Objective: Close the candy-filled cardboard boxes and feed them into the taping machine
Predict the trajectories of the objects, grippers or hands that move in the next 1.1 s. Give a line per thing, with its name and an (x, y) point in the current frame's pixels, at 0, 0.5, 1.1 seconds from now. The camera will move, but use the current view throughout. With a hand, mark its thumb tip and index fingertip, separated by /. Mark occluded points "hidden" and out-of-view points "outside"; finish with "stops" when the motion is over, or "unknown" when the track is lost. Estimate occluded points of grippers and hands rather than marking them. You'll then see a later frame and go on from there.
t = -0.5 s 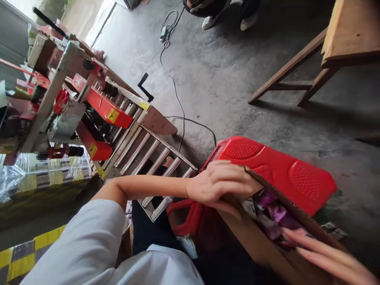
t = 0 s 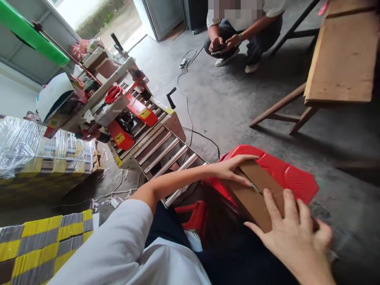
small brown cardboard candy box: (264, 198) (257, 205) (148, 150)
left hand: (253, 187)/(263, 165) (209, 177)/(213, 167) (142, 174)/(138, 169)
right hand: (250, 215)/(268, 190) (256, 212)/(286, 188) (152, 164)/(148, 146)

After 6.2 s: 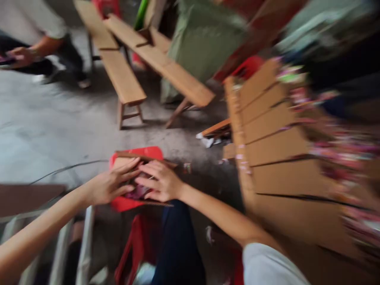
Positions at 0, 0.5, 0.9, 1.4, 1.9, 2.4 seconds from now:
small brown cardboard candy box: (142, 180) (136, 178) (137, 175) (139, 175) (136, 173) (134, 177)
left hand: (130, 190)/(144, 171) (129, 179)/(138, 172) unknown
right hand: (142, 199)/(133, 183) (137, 189)/(132, 175) (136, 189)/(130, 174) (140, 188)/(133, 170) (142, 178)/(139, 179) (134, 175)/(134, 150)

